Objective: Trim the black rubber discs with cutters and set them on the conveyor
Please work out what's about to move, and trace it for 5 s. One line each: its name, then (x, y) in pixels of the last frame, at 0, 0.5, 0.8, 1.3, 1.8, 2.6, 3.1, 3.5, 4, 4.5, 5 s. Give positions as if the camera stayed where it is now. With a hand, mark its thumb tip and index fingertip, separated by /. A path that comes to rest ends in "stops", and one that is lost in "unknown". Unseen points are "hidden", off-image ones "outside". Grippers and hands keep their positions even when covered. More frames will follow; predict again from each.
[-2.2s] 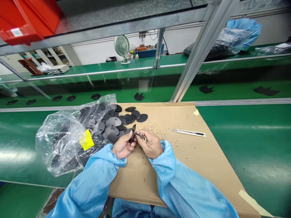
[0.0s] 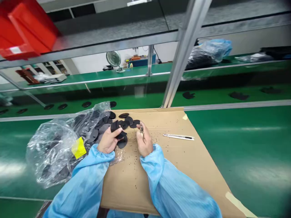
small cutters with yellow handles: (142, 131) (132, 137) (130, 138) (130, 140) (131, 140) (134, 137) (127, 146) (126, 147) (126, 147) (124, 143) (139, 135)
curved black rubber piece with stems: (117, 129) (115, 135) (114, 137) (116, 141) (116, 139) (117, 135) (116, 141) (117, 142) (118, 143) (112, 135) (115, 128)
black oval disc: (122, 142) (122, 142) (122, 142) (122, 142) (122, 142) (122, 142) (122, 142) (122, 142) (122, 142) (122, 142) (129, 139)
left hand: (122, 128)/(119, 125) (120, 134)/(118, 133) (119, 135)/(117, 135) (118, 135)/(116, 138) unknown
right hand: (138, 132)/(140, 122) (129, 139)/(129, 131) (129, 140)/(127, 133) (130, 141)/(126, 135) (132, 141)/(127, 136) (132, 138)/(130, 133) (128, 147)/(124, 139) (130, 150)/(124, 141) (131, 149)/(126, 145) (127, 144)/(123, 139) (133, 140)/(133, 136)

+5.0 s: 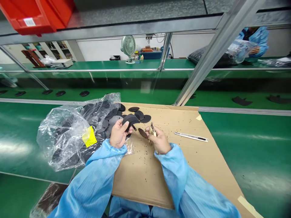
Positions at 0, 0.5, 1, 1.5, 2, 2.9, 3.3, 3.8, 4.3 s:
small cutters with yellow handles: (153, 130) (151, 136) (152, 132) (149, 134) (148, 136) (148, 139) (148, 138) (150, 138) (151, 138)
curved black rubber piece with stems: (130, 121) (133, 130) (132, 129) (134, 133) (133, 135) (134, 135) (133, 134) (130, 135) (133, 138)
black oval disc: (143, 133) (143, 135) (140, 132) (140, 134) (139, 136) (135, 133) (135, 133) (134, 134) (136, 136)
left hand: (129, 122)/(126, 121) (141, 134)/(138, 126) (140, 132)/(138, 127) (140, 135)/(139, 132) (140, 138)/(139, 134) (138, 131)/(141, 132) (139, 132)/(138, 130) (137, 136)/(132, 134) (139, 137)/(136, 136)
right hand: (146, 135)/(146, 131) (148, 136)/(147, 133) (146, 132)/(147, 132) (140, 137)/(141, 131) (139, 140)/(139, 133) (144, 137)/(141, 135) (143, 136)/(140, 134) (144, 134)/(142, 132) (144, 134)/(143, 133)

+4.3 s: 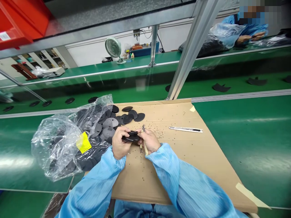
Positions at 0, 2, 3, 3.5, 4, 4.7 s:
small cutters with yellow handles: (144, 136) hidden (139, 133) (135, 133) (135, 133) (134, 137)
curved black rubber piece with stems: (130, 137) (117, 100) stops
black oval disc: (132, 135) (118, 100) stops
curved black rubber piece with stems: (168, 88) (164, 84) (115, 127) (118, 128) (118, 130) (120, 131)
left hand: (132, 137)/(128, 136) (167, 86)/(165, 84) (120, 126)/(119, 126) (122, 128)/(122, 128) (122, 129)/(121, 130) (120, 127)/(120, 122)
right hand: (137, 132)/(136, 132) (144, 124)/(145, 123) (135, 134)/(135, 124) (134, 134)/(133, 128) (139, 136)/(134, 129) (135, 139)/(130, 131)

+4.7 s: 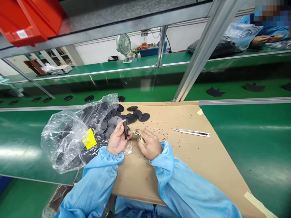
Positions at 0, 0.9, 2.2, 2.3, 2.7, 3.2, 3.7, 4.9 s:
small cutters with yellow handles: (139, 137) (136, 142) (140, 114) (141, 115) (155, 122) (150, 136) (151, 130) (146, 139)
curved black rubber piece with stems: (126, 130) (127, 136) (127, 126) (128, 127) (129, 129) (131, 130) (133, 132) (133, 139)
black oval disc: (144, 117) (144, 117) (137, 117) (137, 117) (147, 128) (137, 134) (138, 132) (137, 139)
left hand: (126, 126)/(125, 121) (129, 129)/(131, 127) (130, 129)/(130, 127) (129, 127)/(130, 128) (131, 129)/(133, 128) (136, 133)/(136, 128) (137, 134)/(136, 127) (136, 142)/(136, 139)
right hand: (140, 139)/(135, 131) (139, 144)/(134, 138) (142, 117)/(141, 114) (143, 118)/(141, 116) (149, 124)/(149, 119) (142, 136)/(141, 130) (143, 131)/(144, 128) (137, 146)/(137, 137)

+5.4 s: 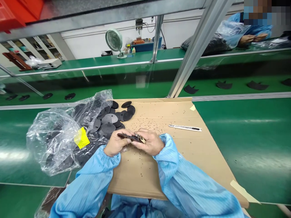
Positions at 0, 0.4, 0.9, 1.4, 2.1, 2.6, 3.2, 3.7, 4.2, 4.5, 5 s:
small cutters with yellow handles: (140, 138) (143, 134) (140, 136) (139, 137) (144, 130) (141, 134) (144, 134) (146, 133) (154, 124) (154, 124) (155, 127)
curved black rubber piece with stems: (129, 137) (126, 131) (131, 134) (131, 133) (129, 128) (130, 132) (131, 136) (125, 127) (120, 117) (119, 86) (119, 94)
black oval disc: (132, 138) (127, 131) (132, 132) (131, 131) (131, 128) (131, 131) (132, 133) (127, 127) (121, 117) (120, 86) (120, 93)
left hand: (131, 140)/(130, 136) (127, 132)/(128, 127) (130, 131)/(134, 128) (129, 130)/(133, 129) (129, 128)/(126, 124) (130, 131)/(129, 128) (126, 137)/(129, 136) (128, 129)/(124, 127) (126, 114)/(125, 110) (128, 93)/(127, 84) (162, 90)/(160, 88)
right hand: (132, 142)/(132, 140) (134, 137)/(133, 132) (136, 136)/(132, 135) (135, 135)/(130, 134) (135, 130)/(136, 130) (135, 134)/(133, 132) (138, 132)/(136, 130) (142, 125)/(138, 125) (148, 123)/(147, 120) (148, 123)/(146, 121) (152, 122)/(148, 123)

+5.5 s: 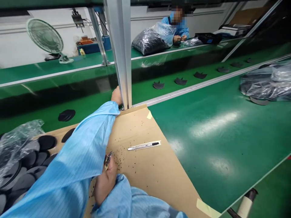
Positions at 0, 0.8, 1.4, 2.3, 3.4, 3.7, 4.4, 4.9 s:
small cutters with yellow handles: (107, 161) (79, 186) (77, 188) (81, 183) (65, 216) (66, 215) (71, 204) (77, 151)
left hand: (125, 96)/(120, 87) (21, 208)/(31, 189) (33, 210)/(43, 196) (25, 206)/(40, 185) (30, 206)/(51, 198) (35, 204)/(54, 195) (29, 204)/(55, 188) (40, 213)/(54, 191)
right hand: (100, 157)/(97, 161) (68, 193)/(69, 173) (74, 190)/(70, 179) (77, 187)/(72, 177) outside/(59, 206) outside/(61, 207) (74, 207)/(64, 200) (71, 158)/(78, 148)

